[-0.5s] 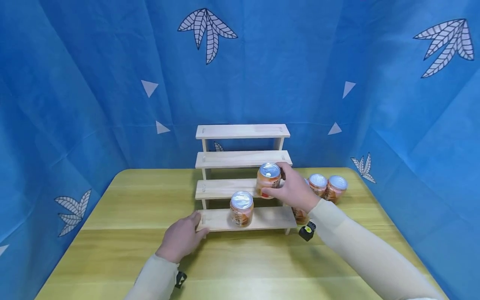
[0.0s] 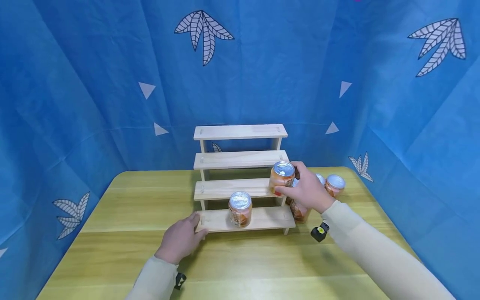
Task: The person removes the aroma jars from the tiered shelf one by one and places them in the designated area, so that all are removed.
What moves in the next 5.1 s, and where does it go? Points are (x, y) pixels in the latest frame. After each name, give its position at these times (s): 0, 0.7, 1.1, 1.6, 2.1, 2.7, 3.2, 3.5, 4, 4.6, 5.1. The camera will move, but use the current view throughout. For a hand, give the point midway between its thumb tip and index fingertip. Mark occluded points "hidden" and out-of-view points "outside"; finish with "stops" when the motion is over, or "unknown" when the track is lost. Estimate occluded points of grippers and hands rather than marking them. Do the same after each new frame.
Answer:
orange aroma jar with silver lid: (282, 179) (303, 177) (324, 179) (330, 185) (324, 194) (322, 201) stops
right hand: (282, 175) (304, 173) (324, 175) (328, 181) (324, 189) (320, 194) (318, 197) (315, 193) (297, 188) (265, 199) (249, 203)

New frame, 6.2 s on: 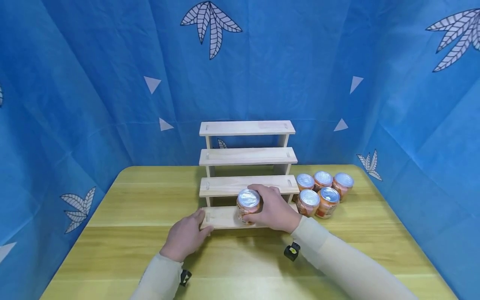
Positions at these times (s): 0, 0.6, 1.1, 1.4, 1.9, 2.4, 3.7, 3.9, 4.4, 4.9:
orange aroma jar with silver lid: (248, 207) (265, 204) (278, 203) (283, 201) (292, 199) (304, 193) (355, 186) (358, 188) (354, 199) (350, 204)
right hand: (247, 202) (263, 198) (276, 196) (281, 195) (290, 192) (301, 188) (355, 178) (357, 180) (351, 192) (347, 197)

